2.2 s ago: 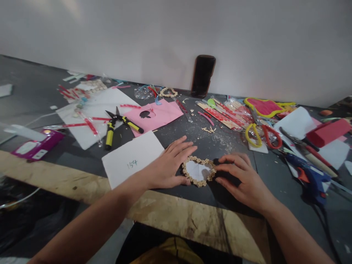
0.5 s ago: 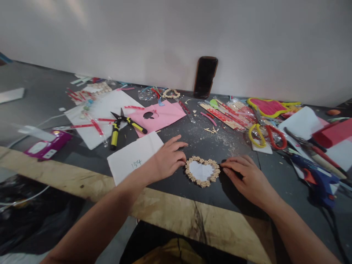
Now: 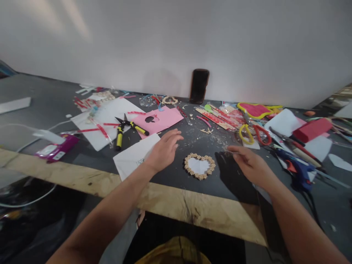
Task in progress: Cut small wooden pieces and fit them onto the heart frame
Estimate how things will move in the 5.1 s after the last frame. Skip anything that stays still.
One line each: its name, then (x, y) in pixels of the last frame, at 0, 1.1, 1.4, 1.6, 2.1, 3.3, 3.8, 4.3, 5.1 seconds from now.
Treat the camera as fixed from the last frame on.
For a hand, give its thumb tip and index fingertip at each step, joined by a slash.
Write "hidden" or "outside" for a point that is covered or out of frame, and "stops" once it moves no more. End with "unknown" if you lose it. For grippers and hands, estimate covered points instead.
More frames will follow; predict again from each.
left hand: (174, 145)/(182, 140) (199, 204)/(197, 180) (200, 205)/(197, 180) (199, 203)/(197, 179) (198, 202)/(196, 178) (197, 202)/(194, 179) (195, 197)/(192, 173) (189, 191)/(190, 175) (182, 173)/(184, 166)
right hand: (234, 156)/(226, 150) (216, 189)/(207, 179) (214, 187)/(207, 177) (215, 187)/(207, 177) (214, 186)/(208, 177) (203, 179)/(200, 174) (205, 180)/(202, 171) (216, 189)/(213, 178) (216, 191)/(212, 180)

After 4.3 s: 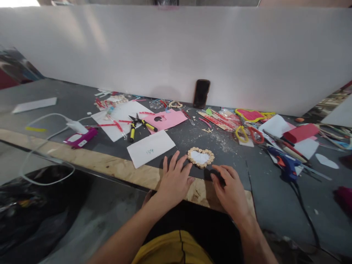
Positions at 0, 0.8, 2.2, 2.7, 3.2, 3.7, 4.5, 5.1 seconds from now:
left hand: (191, 176)/(192, 164) (186, 162)/(187, 156) (181, 168)/(175, 177) (198, 169)/(199, 157) (191, 145)/(197, 145) (203, 153)/(206, 147) (204, 155)/(207, 151) (204, 154)/(207, 151)
right hand: (214, 174)/(212, 166) (214, 176)/(211, 168) (293, 196)/(284, 185) (236, 175)/(228, 165) (225, 154)/(218, 151) (225, 153)/(218, 153) stops

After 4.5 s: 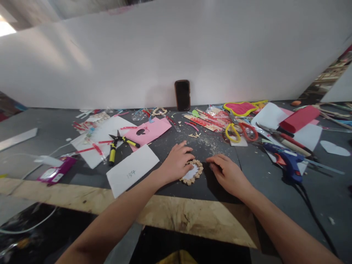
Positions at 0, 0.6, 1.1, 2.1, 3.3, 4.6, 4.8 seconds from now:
left hand: (192, 166)/(195, 160) (192, 164)/(195, 160) (169, 164)/(172, 153) (156, 191)/(157, 175) (157, 190)/(155, 173) (156, 190)/(156, 174) (155, 191)/(156, 176)
right hand: (212, 163)/(205, 162) (212, 163)/(205, 163) (213, 162)/(206, 162) (242, 210)/(243, 188) (206, 196)/(198, 182) (212, 195)/(207, 187) (220, 192)/(213, 185)

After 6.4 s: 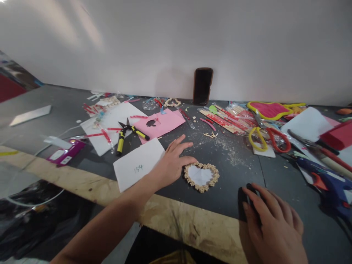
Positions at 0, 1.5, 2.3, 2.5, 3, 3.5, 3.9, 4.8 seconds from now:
left hand: (177, 160)/(196, 161) (175, 158)/(187, 167) (180, 163)/(189, 177) (181, 164)/(190, 178) (188, 170)/(195, 185) (189, 173)/(199, 188) (183, 162)/(195, 170) (167, 145)/(177, 147)
right hand: (248, 204)/(245, 190) (248, 204)/(245, 190) (247, 202)/(243, 189) (248, 203)/(244, 190) (249, 204)/(245, 191) (249, 204)/(244, 191) (251, 206)/(246, 192) (227, 198)/(217, 183)

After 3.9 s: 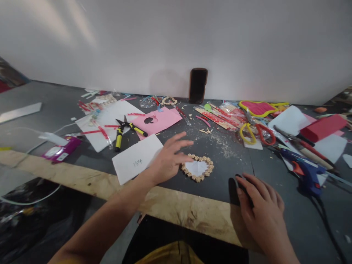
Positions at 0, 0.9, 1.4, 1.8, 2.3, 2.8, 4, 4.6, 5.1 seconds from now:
left hand: (180, 153)/(192, 161) (165, 139)/(175, 140) (166, 140)/(176, 141) (165, 140)/(176, 142) (165, 139)/(176, 141) (165, 139)/(175, 141) (167, 141)/(176, 142) stops
right hand: (241, 190)/(237, 179) (220, 185)/(211, 173) (222, 180)/(214, 167) (222, 175)/(214, 163) (219, 169)/(211, 158) (218, 171)/(207, 158) (212, 194)/(209, 192) (213, 196)/(206, 185) (214, 195)/(206, 185)

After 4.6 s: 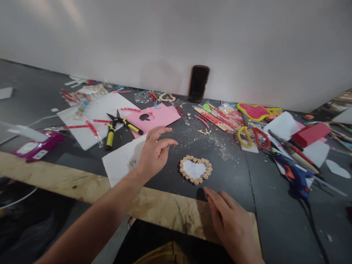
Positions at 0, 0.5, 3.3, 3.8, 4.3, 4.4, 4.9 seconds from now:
small thin wooden stick: hidden hidden hidden (140, 137) (155, 135) (155, 140) (153, 167)
left hand: (166, 143)/(177, 144) (167, 142)/(177, 143) (140, 155)/(139, 134) (134, 138)/(141, 133) (153, 133)/(153, 134) (152, 133)/(156, 134) (152, 172)/(158, 167)

